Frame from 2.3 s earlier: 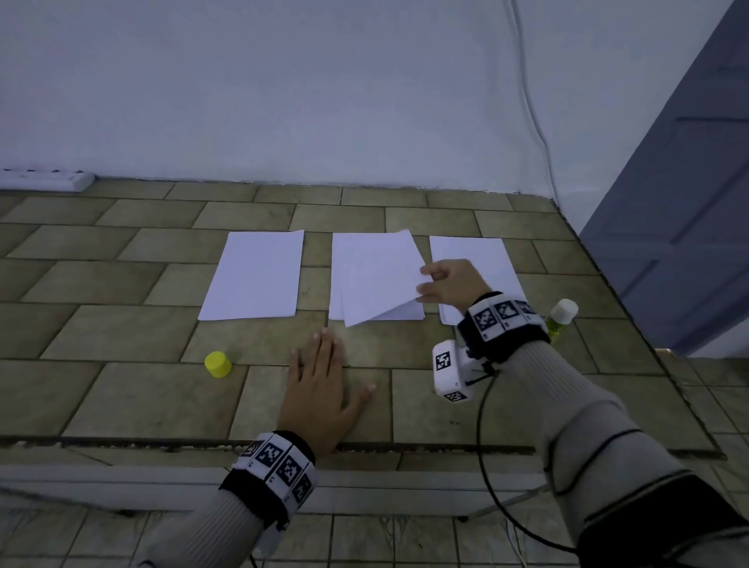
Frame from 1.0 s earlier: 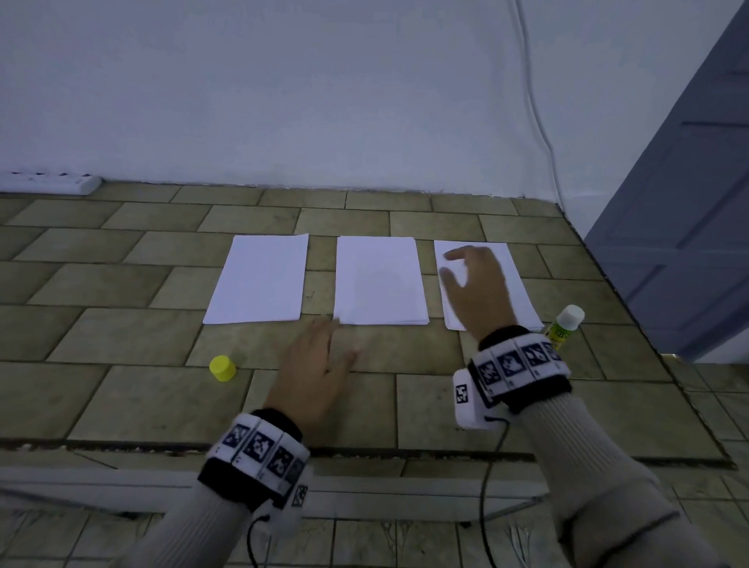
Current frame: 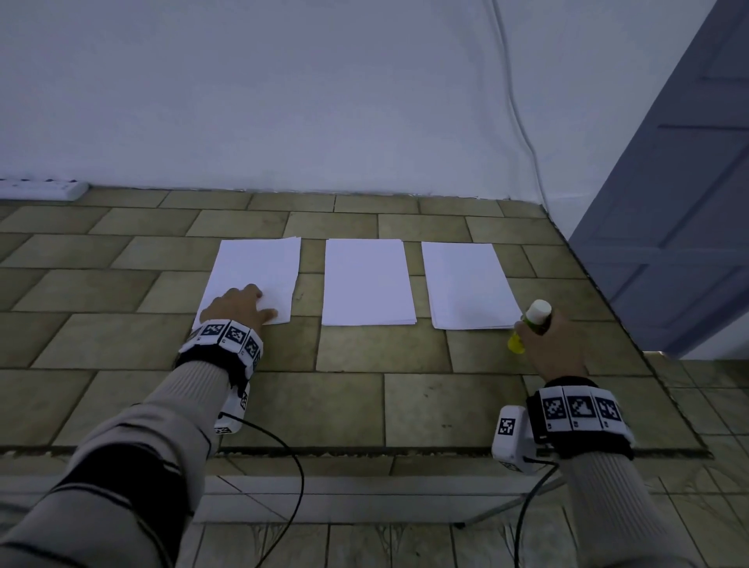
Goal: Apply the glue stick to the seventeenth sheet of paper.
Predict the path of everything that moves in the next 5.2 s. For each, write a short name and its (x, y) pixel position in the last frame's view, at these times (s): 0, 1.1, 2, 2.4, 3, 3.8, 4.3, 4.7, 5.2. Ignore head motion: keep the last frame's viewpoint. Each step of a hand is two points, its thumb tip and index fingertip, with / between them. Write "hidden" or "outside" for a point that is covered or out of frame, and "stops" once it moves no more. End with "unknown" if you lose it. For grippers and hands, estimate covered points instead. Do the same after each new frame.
yellow glue stick: (530, 326) (502, 334) (358, 323) (334, 324) (459, 325) (340, 360) (471, 355) (366, 400) (375, 405)
white paper sheet: (252, 276) (395, 391) (390, 409) stops
left hand: (274, 311)/(254, 297) (345, 425)/(371, 387) (347, 403)/(324, 351) (348, 406)/(325, 350) (348, 405)/(325, 351) (351, 414)/(324, 349) (352, 414)/(324, 351) (330, 388)/(324, 350) (325, 389)/(324, 350)
right hand: (518, 323)/(534, 316) (494, 338)/(510, 316) (348, 337)/(360, 323) (330, 338)/(337, 323) (454, 334)/(464, 329) (331, 373)/(340, 359) (462, 366)/(473, 360) (357, 416)/(362, 397) (364, 422)/(368, 402)

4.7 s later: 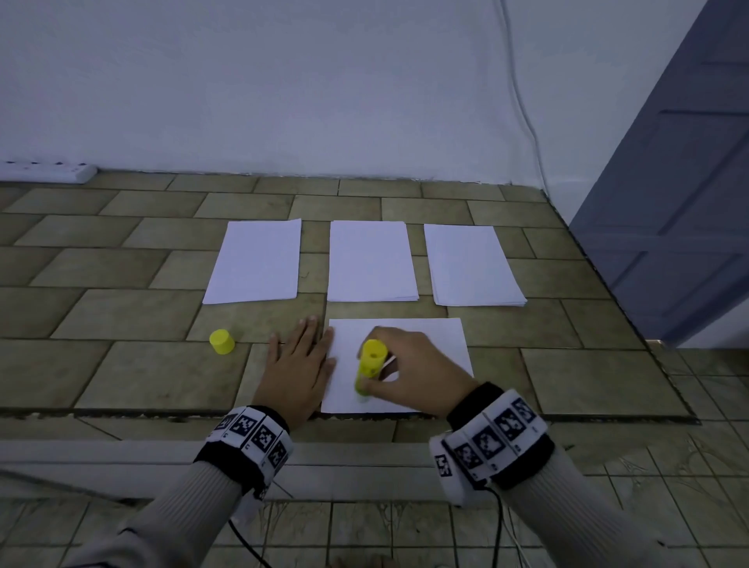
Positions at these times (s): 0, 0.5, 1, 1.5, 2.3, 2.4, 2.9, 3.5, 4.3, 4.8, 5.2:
yellow glue stick: (371, 365) (379, 374) (491, 374) (348, 367) (355, 296) (365, 308) (405, 364) (405, 301) (469, 348) (459, 298) (490, 330)
left hand: (336, 356)/(330, 324) (332, 358)/(329, 324) (332, 358)/(329, 327) (335, 356)/(331, 326) (327, 356)/(331, 326) (330, 357)/(331, 325) (361, 381)/(330, 324) stops
right hand: (362, 379)/(367, 362) (369, 385)/(373, 368) (478, 385)/(483, 373) (339, 384)/(341, 362) (356, 315)/(357, 298) (365, 327)/(368, 312) (397, 390)/(393, 369) (403, 320)/(405, 311) (458, 366)/(456, 350) (452, 308)/(457, 296) (493, 341)/(498, 330)

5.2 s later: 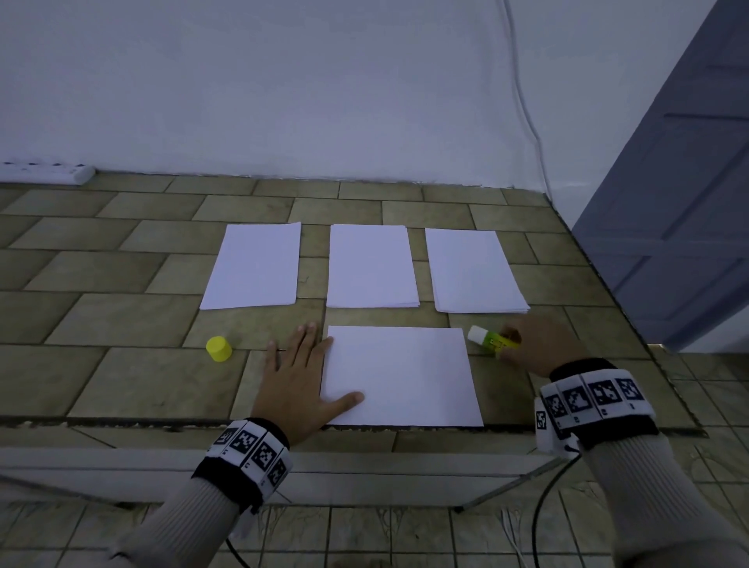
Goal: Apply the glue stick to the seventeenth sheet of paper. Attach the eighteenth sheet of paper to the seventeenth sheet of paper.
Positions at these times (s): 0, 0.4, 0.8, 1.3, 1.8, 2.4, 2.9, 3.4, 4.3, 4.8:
yellow glue stick: (493, 341) (543, 314) (538, 304) stops
white paper sheet: (473, 271) (473, 271) (473, 271) (473, 271) (453, 241) (382, 333) (395, 343) (394, 365) stops
left hand: (360, 390)/(328, 335) (355, 384)/(330, 333) (352, 378)/(323, 329) (349, 377)/(317, 328) (325, 339)/(312, 326) (323, 328)/(316, 305) (339, 344)/(339, 318) (335, 370)/(339, 349) (337, 375)/(338, 351) (337, 378)/(339, 354)
right hand: (495, 350)/(501, 338) (528, 322)/(546, 310) (498, 346)/(512, 358) (440, 305)/(478, 291) (458, 268)/(476, 261) (432, 362)/(421, 319) (456, 349)/(447, 329) (453, 376)/(443, 349) (456, 386)/(447, 357) (455, 386)/(447, 357)

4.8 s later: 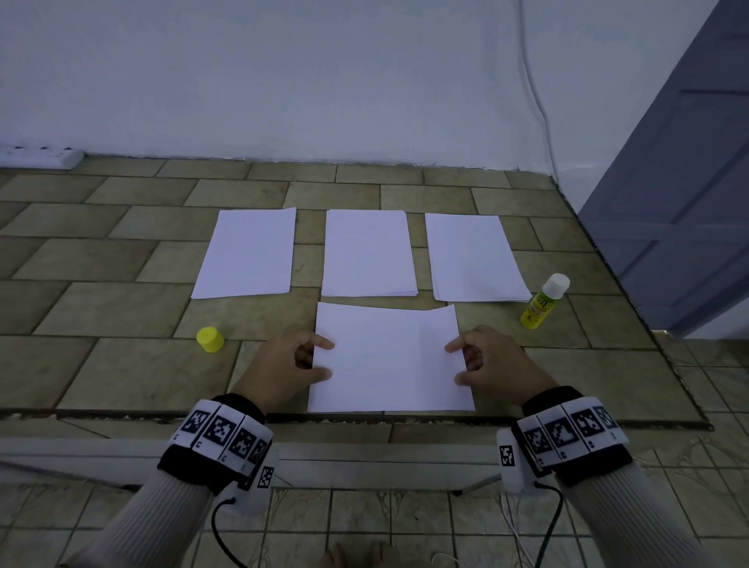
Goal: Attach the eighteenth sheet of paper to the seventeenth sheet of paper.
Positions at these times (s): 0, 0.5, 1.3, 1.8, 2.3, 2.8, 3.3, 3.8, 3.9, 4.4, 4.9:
white paper sheet: (389, 358) (390, 360) (391, 361) (391, 361) (391, 361) (391, 361) (396, 360) (379, 227) (365, 224) (365, 250) (364, 248)
left hand: (331, 369)/(334, 345) (335, 366)/(324, 341) (350, 353)/(329, 316) (349, 353)/(330, 318) (348, 351)/(330, 318) (359, 361)/(329, 314) stops
right hand: (453, 377)/(446, 348) (453, 375)/(444, 344) (389, 347)/(404, 312) (355, 354)/(376, 312) (440, 346)/(452, 314) (425, 345)/(423, 311) (449, 302)/(436, 300) (458, 234)/(448, 224) (435, 248)/(429, 238) (404, 272)/(408, 260) (399, 274)/(407, 264)

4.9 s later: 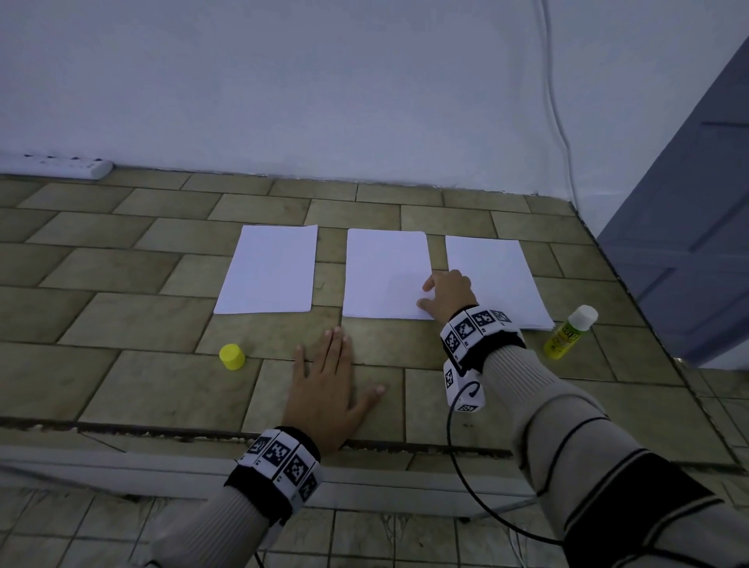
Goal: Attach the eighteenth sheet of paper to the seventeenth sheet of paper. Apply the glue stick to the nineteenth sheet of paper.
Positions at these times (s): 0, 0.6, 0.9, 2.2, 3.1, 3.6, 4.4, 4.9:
yellow glue stick: (569, 331) (569, 331) (569, 331) (535, 332) (392, 324) (359, 323) (445, 345) (373, 361)
white paper sheet: (270, 269) (270, 269) (272, 266) (418, 369) (419, 403) stops
left hand: (382, 384)/(346, 336) (329, 290)/(299, 268) (307, 301)/(268, 288) (368, 420)/(389, 391) (363, 391)/(347, 344) (362, 393)/(344, 343) (360, 392)/(343, 345) (371, 405)/(343, 339)
right hand: (420, 296)/(427, 286) (555, 285)/(601, 259) (542, 318)/(574, 311) (515, 335)/(532, 316) (372, 321)/(382, 309) (347, 319)/(358, 307) (423, 335)/(433, 328) (356, 358)/(366, 348)

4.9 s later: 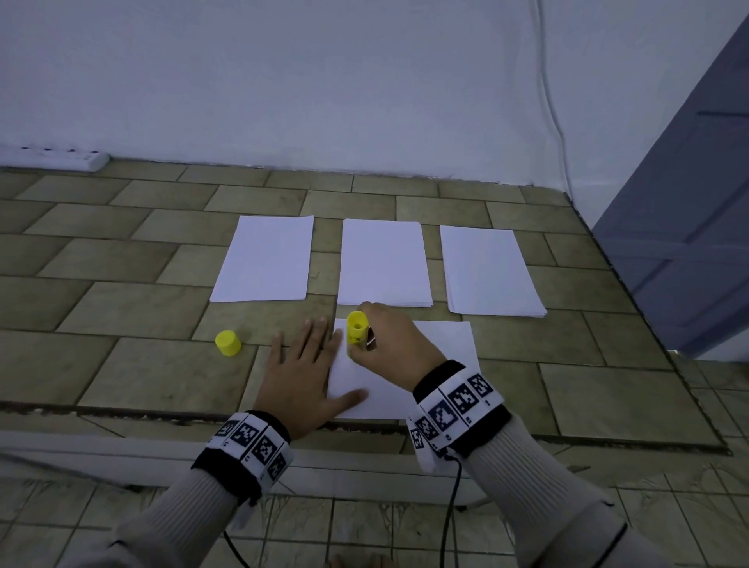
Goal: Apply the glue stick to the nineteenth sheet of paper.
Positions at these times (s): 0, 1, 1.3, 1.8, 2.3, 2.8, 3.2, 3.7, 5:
yellow glue stick: (357, 331) (364, 358) (347, 369) (468, 373) (426, 361) (339, 368) (352, 304) (413, 375) (471, 374)
left hand: (364, 388)/(338, 326) (369, 402)/(341, 329) (367, 401)/(342, 337) (368, 408)/(339, 326) stops
right hand: (349, 343)/(358, 333) (358, 370)/(363, 358) (340, 384)/(347, 369) (457, 388)/(461, 381) (415, 378)/(419, 353) (336, 384)/(333, 359) (352, 317)/(354, 299) (406, 388)/(404, 374) (465, 388)/(463, 378)

